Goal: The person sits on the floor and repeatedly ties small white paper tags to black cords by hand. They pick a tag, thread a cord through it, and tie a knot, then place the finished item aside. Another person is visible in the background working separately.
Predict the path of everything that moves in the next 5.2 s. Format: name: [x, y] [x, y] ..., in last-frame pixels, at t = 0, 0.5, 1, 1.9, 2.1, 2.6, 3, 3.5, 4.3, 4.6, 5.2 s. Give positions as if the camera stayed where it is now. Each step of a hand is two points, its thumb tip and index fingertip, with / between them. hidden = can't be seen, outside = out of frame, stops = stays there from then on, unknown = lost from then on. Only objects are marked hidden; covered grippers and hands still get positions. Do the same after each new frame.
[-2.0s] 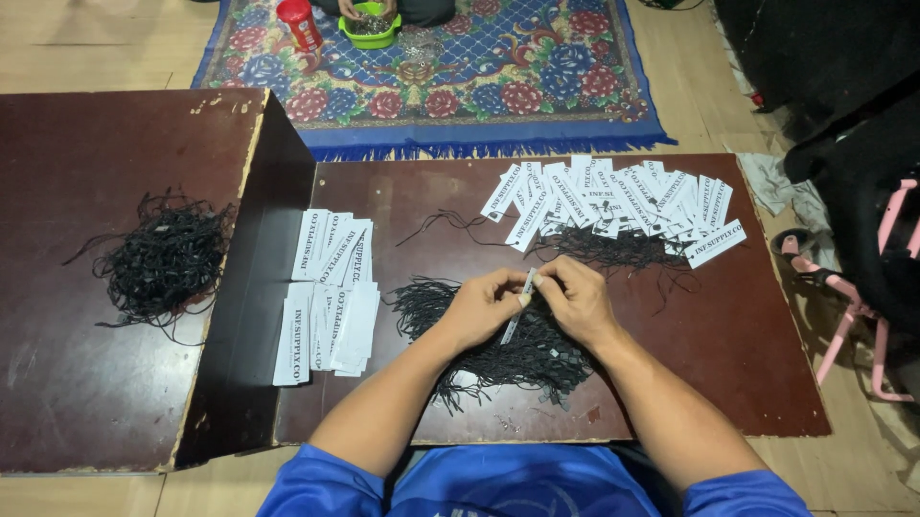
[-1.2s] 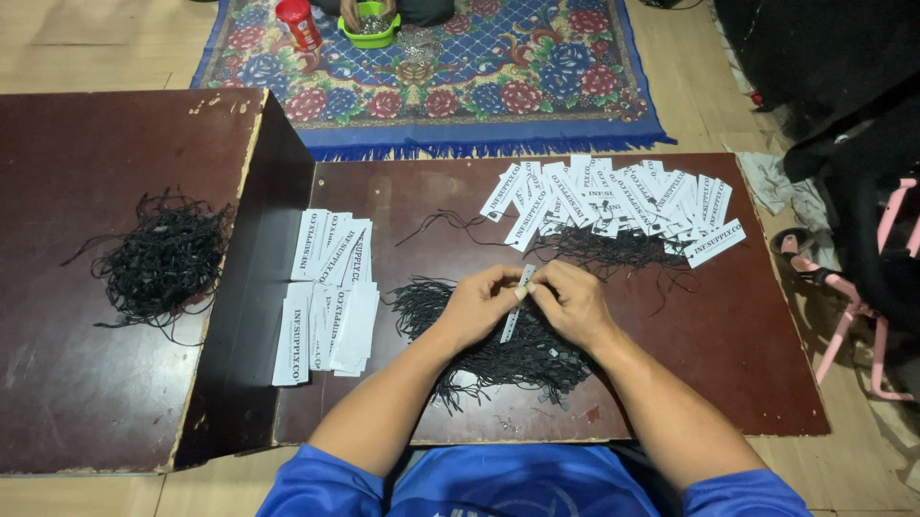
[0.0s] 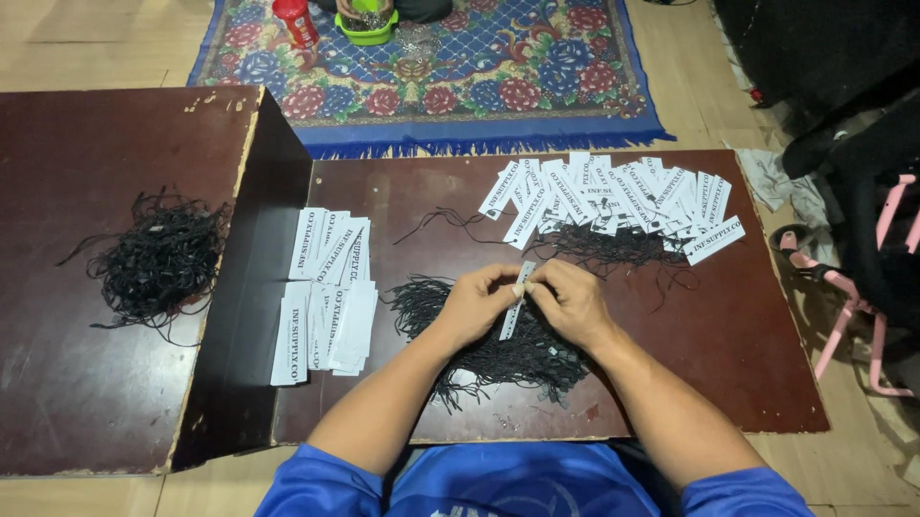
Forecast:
white printed paper tag: [516, 300] [516, 306] [510, 320] [500, 315] [538, 240] [620, 190] [683, 175] [682, 197] hidden hidden hidden
thin black cord: hidden hidden [525, 273] [522, 277] [509, 258] [583, 251] [647, 248] hidden hidden hidden hidden
left hand: [526, 287]/[530, 271] [527, 296]/[533, 276] [518, 287]/[521, 287] [503, 273]/[507, 282] [473, 252]/[480, 261] [453, 242]/[462, 255] [487, 265]/[490, 265] [470, 254]/[474, 253] [479, 261]/[484, 257] [488, 265]/[492, 260] [504, 285]/[501, 280]
right hand: [530, 285]/[529, 288] [536, 274]/[536, 279] [525, 290]/[526, 297] [530, 287]/[529, 285] [547, 264]/[548, 267] [620, 225]/[623, 228] [673, 215]/[687, 209] [673, 214]/[676, 205] [538, 292]/[543, 288] [541, 286]/[546, 284] [557, 265]/[550, 261]

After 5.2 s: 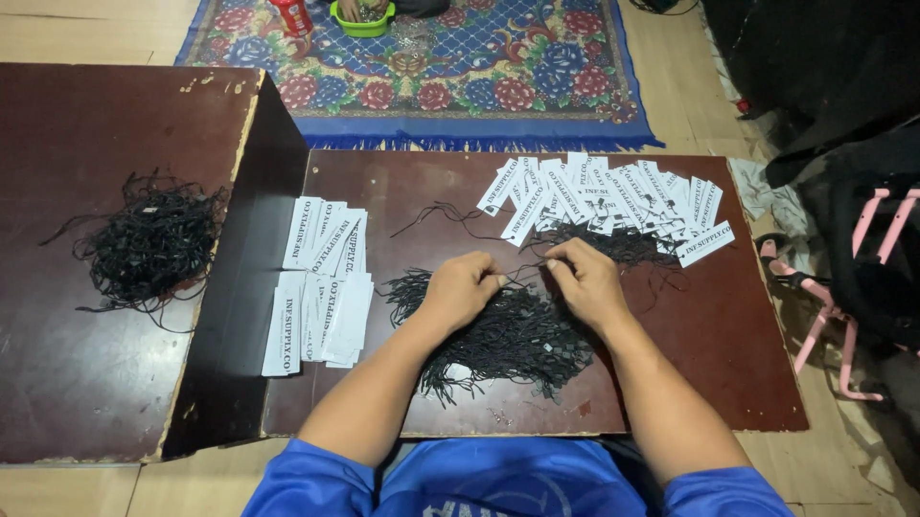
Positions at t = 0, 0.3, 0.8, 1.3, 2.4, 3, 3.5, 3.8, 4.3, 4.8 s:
white printed paper tag: hidden hidden hidden hidden hidden hidden hidden [352, 214] [347, 208] [467, 269]
left hand: [501, 280]/[498, 275] [509, 285]/[508, 281] [499, 273]/[497, 270] [476, 251]/[474, 253] [511, 287]/[517, 269] [354, 229]/[328, 226] [343, 220]/[335, 222] [348, 217]/[341, 220] [343, 210]/[337, 210] [457, 246]/[453, 241]
right hand: [553, 262]/[547, 259] [517, 289]/[516, 275] [566, 251]/[560, 259] [573, 252]/[566, 262] [515, 289]/[517, 294] [522, 281]/[522, 286] stops

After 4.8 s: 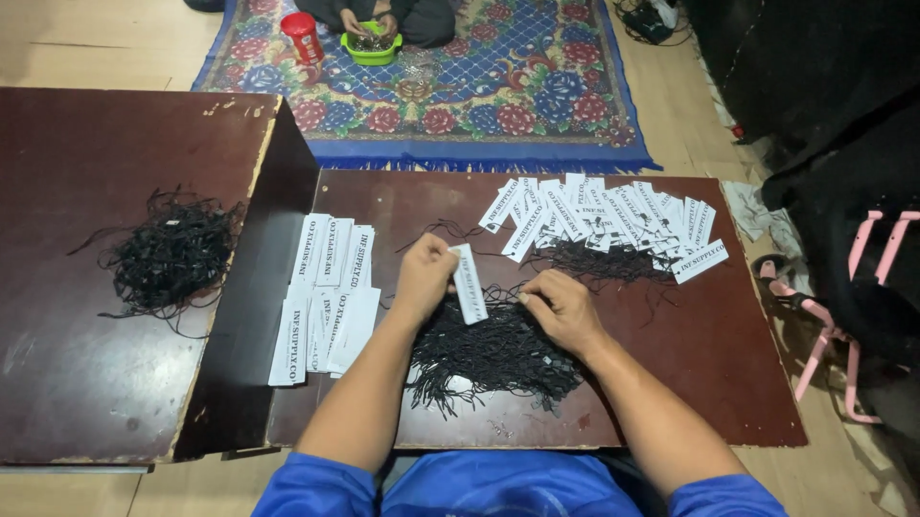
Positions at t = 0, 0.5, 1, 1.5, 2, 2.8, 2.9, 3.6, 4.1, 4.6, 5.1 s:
white printed paper tag: [469, 284] [475, 304] [497, 321] [504, 319] stops
left hand: [459, 262]/[455, 257] [492, 268]/[487, 271] [510, 290]/[521, 282] [520, 295]/[521, 286] [520, 298]/[524, 291] [517, 293]/[522, 281] [517, 293]/[521, 282] [521, 298]/[526, 287] [526, 302]/[530, 292] [519, 296]/[524, 284] [519, 295]/[524, 285]

